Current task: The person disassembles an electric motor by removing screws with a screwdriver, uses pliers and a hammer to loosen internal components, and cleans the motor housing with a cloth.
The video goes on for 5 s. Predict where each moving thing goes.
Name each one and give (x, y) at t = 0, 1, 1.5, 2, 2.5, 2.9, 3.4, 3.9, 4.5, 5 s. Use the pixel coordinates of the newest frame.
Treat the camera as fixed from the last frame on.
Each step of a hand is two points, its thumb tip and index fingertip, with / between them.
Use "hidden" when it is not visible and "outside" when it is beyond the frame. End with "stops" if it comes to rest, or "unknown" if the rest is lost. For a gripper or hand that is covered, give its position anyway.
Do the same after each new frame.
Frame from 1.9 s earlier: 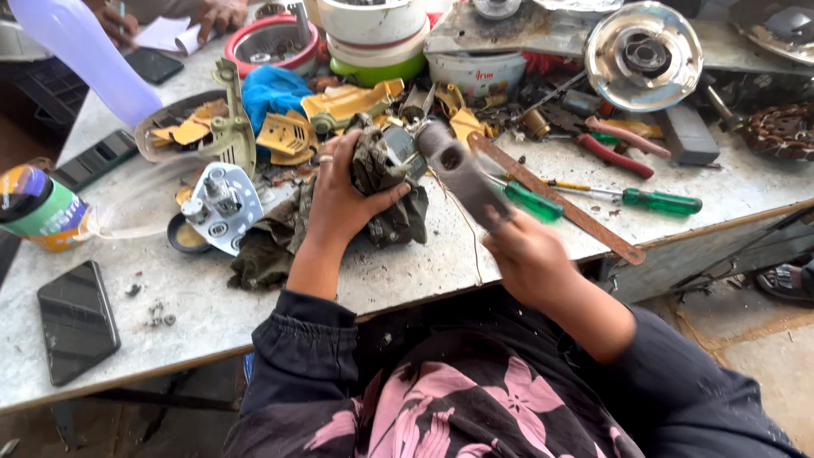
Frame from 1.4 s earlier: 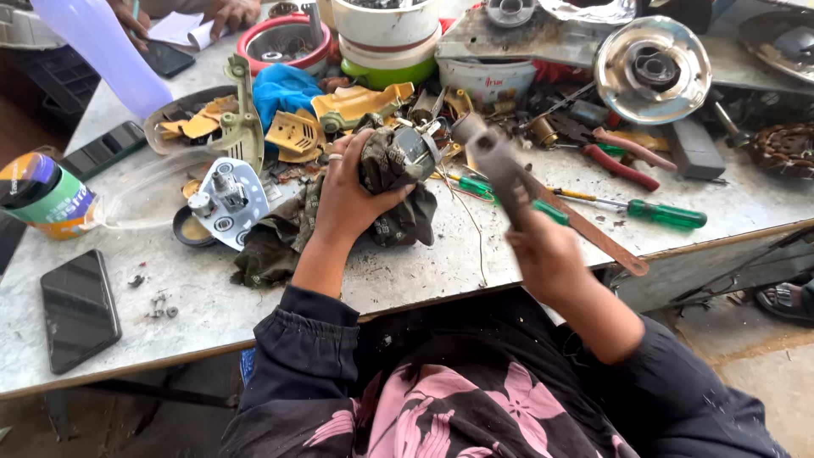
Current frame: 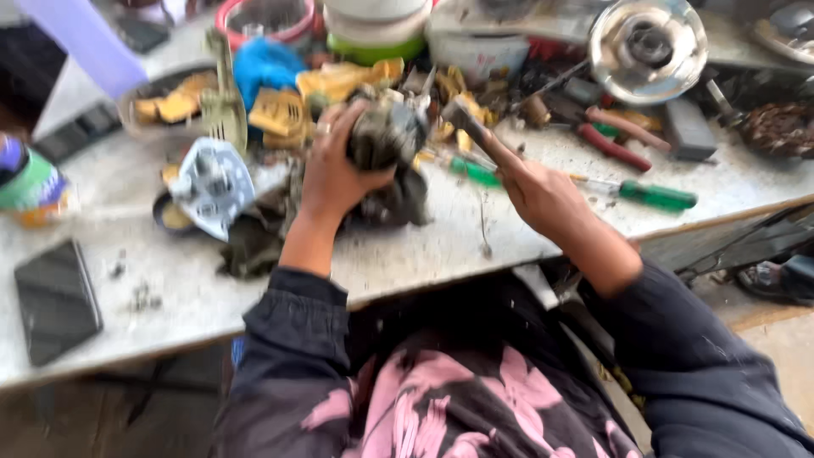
electric motor with wires: (404, 127) (399, 137) (394, 148) (402, 165) (396, 162) (392, 165) (397, 154) (387, 147) (389, 161) (372, 165)
dark olive patterned cloth: (373, 146) (383, 162) (354, 171) (359, 180) (357, 182) (358, 183) (356, 167) (351, 166) (355, 176) (291, 172)
claw hammer: (490, 144) (519, 193) (542, 181) (510, 217) (446, 223) (474, 235) (484, 170) (455, 185) (506, 145) (521, 171)
left hand: (388, 186)/(364, 118) (418, 189)/(358, 132) (392, 197)/(341, 129) (394, 210)/(354, 133) (391, 209)/(352, 136) (390, 206)/(351, 131) (388, 206)/(348, 133) (389, 198)/(345, 127) (386, 191)/(340, 132) (268, 178)/(289, 168)
right hand: (497, 191)/(484, 151) (528, 227)/(532, 189) (542, 218)/(545, 187) (518, 259)/(526, 213) (488, 261)/(461, 235) (498, 248)/(471, 218) (499, 213)/(476, 166) (483, 225)/(463, 178) (521, 173)/(513, 137) (479, 203)/(474, 176)

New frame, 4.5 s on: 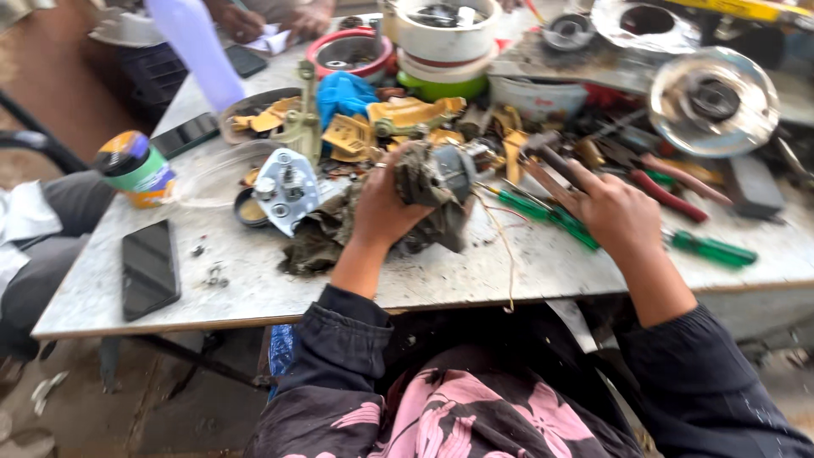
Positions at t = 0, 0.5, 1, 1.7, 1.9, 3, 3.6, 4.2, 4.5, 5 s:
electric motor with wires: (452, 172) (435, 173) (435, 173) (435, 173) (435, 173) (438, 163) (440, 175) (444, 178) (427, 176) (434, 173)
dark olive patterned cloth: (417, 182) (359, 173) (339, 178) (347, 169) (380, 188) (387, 173) (391, 163) (395, 157) (388, 143) (422, 129)
claw hammer: (566, 169) (581, 185) stops
rusty hacksaw blade: (603, 231) (603, 231) (603, 231) (603, 231) (603, 231) (603, 231) (603, 231) (603, 231) (603, 231) (589, 213)
left hand: (444, 199)/(410, 141) (339, 175)/(358, 169) (313, 167)/(278, 154) (355, 170)/(303, 140) (388, 196)/(364, 137) (438, 203)/(398, 152) (421, 209)/(395, 137) (405, 202)/(410, 136) (389, 183)/(406, 130) (428, 151)/(417, 121)
right hand: (579, 198)/(574, 162) (532, 222)/(531, 195) (509, 242)/(500, 219) (509, 242)/(501, 220) (508, 241)/(502, 220) (505, 244)/(491, 215) (505, 252)/(486, 220) (507, 253)/(487, 219) (540, 221)/(531, 201) (579, 213)/(587, 194)

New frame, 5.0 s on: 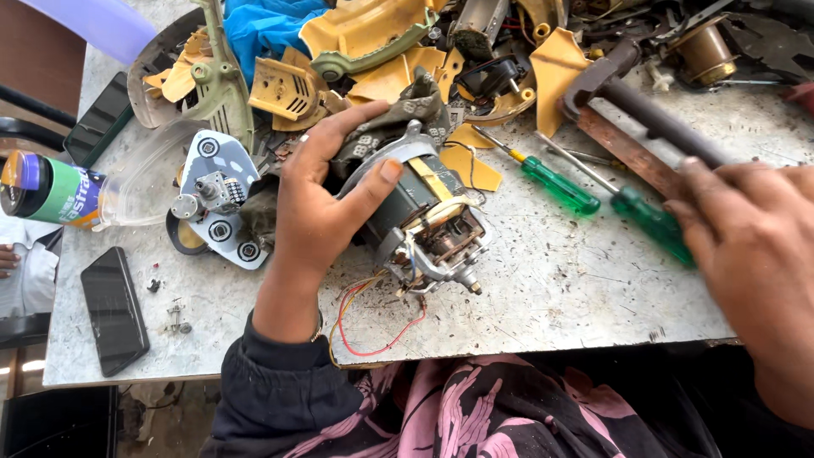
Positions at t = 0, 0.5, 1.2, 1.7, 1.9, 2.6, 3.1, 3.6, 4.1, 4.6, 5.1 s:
dark olive patterned cloth: (388, 127) (411, 125) (423, 122) (413, 122) (416, 123) (418, 127) (411, 126) (406, 128) (402, 129) stops
rusty hacksaw blade: (693, 197) (722, 180) (656, 276) (613, 260) (604, 239) (639, 265) (623, 278) (617, 251) (648, 281) (608, 259) (686, 288)
left hand: (400, 171)/(381, 107) (403, 153)/(415, 103) (398, 153)/(414, 96) (396, 148)/(412, 99) (401, 146)/(416, 113) (401, 150)/(415, 122) (398, 149)/(410, 120) (393, 152)/(405, 121) (390, 154)/(403, 123) (390, 152)/(400, 123) (382, 149)/(394, 120)
right hand: (674, 201)/(692, 168) (716, 183)/(716, 179) (693, 290)/(669, 259) (617, 288)/(551, 258) (589, 261)/(538, 244) (654, 308)/(585, 264) (648, 331)/(584, 290) (648, 289)/(582, 265) (673, 326)/(618, 288) (609, 291)/(552, 269) (717, 321)/(671, 290)

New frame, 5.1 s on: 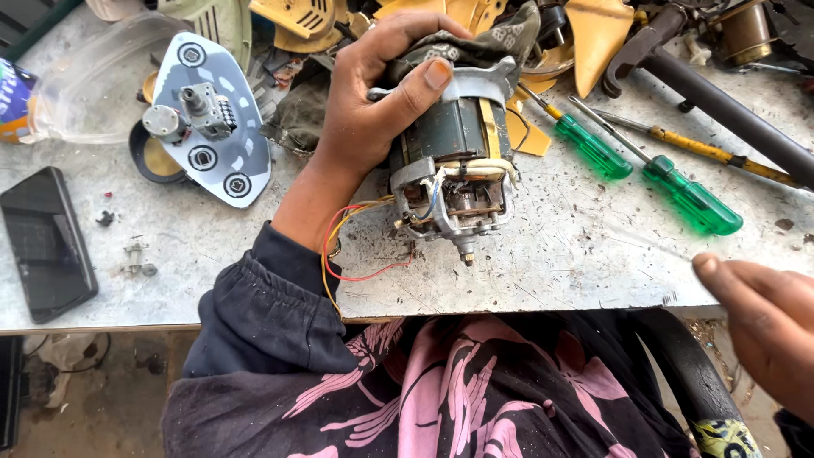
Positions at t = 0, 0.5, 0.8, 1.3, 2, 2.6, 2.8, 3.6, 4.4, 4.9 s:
electric motor with wires: (452, 149) (456, 152) (461, 152) (464, 151) (460, 147) (482, 150) (476, 145) (483, 156) stops
dark olive patterned cloth: (464, 47) (467, 52) (475, 46) (480, 47) (478, 51) (495, 46) (491, 45) (491, 64) stops
rusty hacksaw blade: (693, 260) (616, 210) (653, 234) (640, 240) (633, 237) (698, 217) (689, 214) (746, 190) (699, 214) (707, 212)
left hand: (443, 74)/(453, 46) (451, 81)/(461, 49) (456, 75)/(465, 47) (454, 76)/(467, 45) (456, 76)/(468, 41) (489, 127)/(466, 9) (477, 106)/(454, 10) (466, 104)/outside (361, 28)/outside (357, 24)/outside
right hand: (725, 290)/(693, 258) (626, 243)/(573, 216) (665, 255)/(624, 223) (660, 275)/(621, 235) (678, 269)/(626, 233) (703, 240)/(726, 191) (698, 241)/(717, 184) (710, 190)/(713, 131) (658, 197)/(685, 146) (662, 202)/(683, 154)

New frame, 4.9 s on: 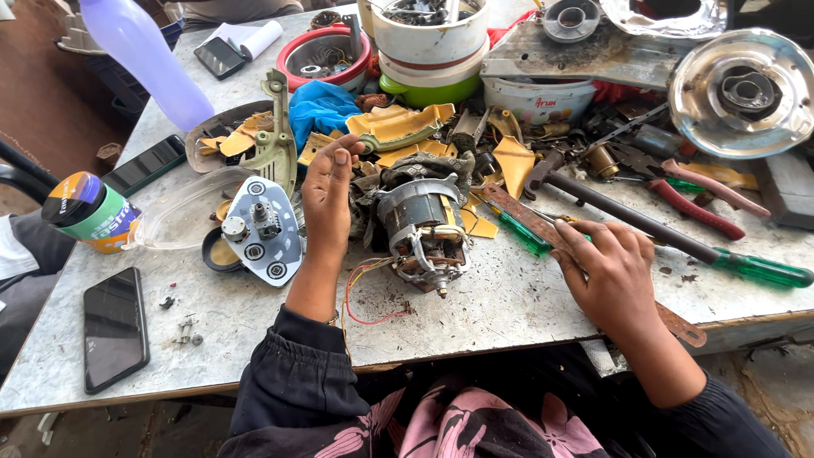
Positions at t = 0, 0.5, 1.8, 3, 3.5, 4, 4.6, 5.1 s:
electric motor with wires: (425, 229) (425, 229) (425, 229) (425, 229) (425, 229) (427, 224) (429, 222) (453, 215)
dark olive patterned cloth: (417, 170) (417, 170) (417, 170) (417, 170) (417, 170) (424, 168) (422, 164) (430, 158)
left hand: (341, 156)/(352, 139) (349, 156)/(362, 143) (355, 158)/(369, 148) (357, 160)/(370, 150) (384, 188)/(390, 150) (417, 212)/(402, 155) (411, 194)/(405, 152) (426, 187)/(425, 151)
right hand: (557, 257)/(560, 223) (557, 258)/(554, 230) (557, 260)/(554, 233) (557, 257)/(555, 231) (567, 249)/(557, 221) (559, 253)/(556, 226) (486, 316)/(465, 306) (487, 274)/(464, 289)

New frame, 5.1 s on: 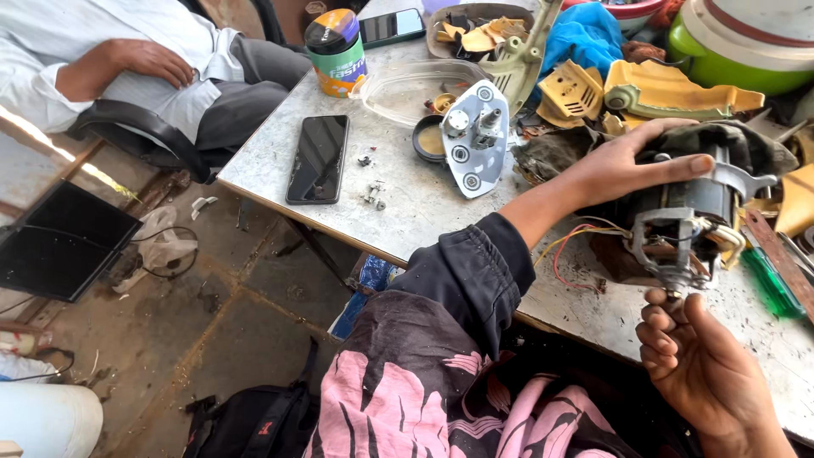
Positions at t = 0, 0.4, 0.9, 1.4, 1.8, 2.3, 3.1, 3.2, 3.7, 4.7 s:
electric motor with wires: (683, 216) (688, 221) (678, 223) (655, 234) (640, 233) (628, 218) (645, 214) (642, 211) (643, 221) (619, 216)
dark olive patterned cloth: (706, 140) (710, 142) (762, 120) (752, 146) (713, 138) (679, 123) (662, 120) (668, 118) (668, 128) (659, 127)
left hand: (693, 171)/(689, 130) (690, 177)/(688, 126) (698, 177)/(710, 96) (678, 173)/(720, 111) (650, 148)/(663, 130) (611, 130)/(622, 120) (621, 124)/(628, 115) (628, 125)/(629, 126) (632, 129)/(620, 138) (620, 141)/(619, 140)
right hand: (699, 300)/(656, 300) (687, 309)/(665, 318) (680, 308)/(653, 317) (646, 313)/(633, 320) (652, 316)/(639, 307) (667, 313)/(714, 273) (625, 291)/(739, 240) (629, 290)/(738, 231) (638, 294)/(735, 229) (639, 296)/(739, 230)

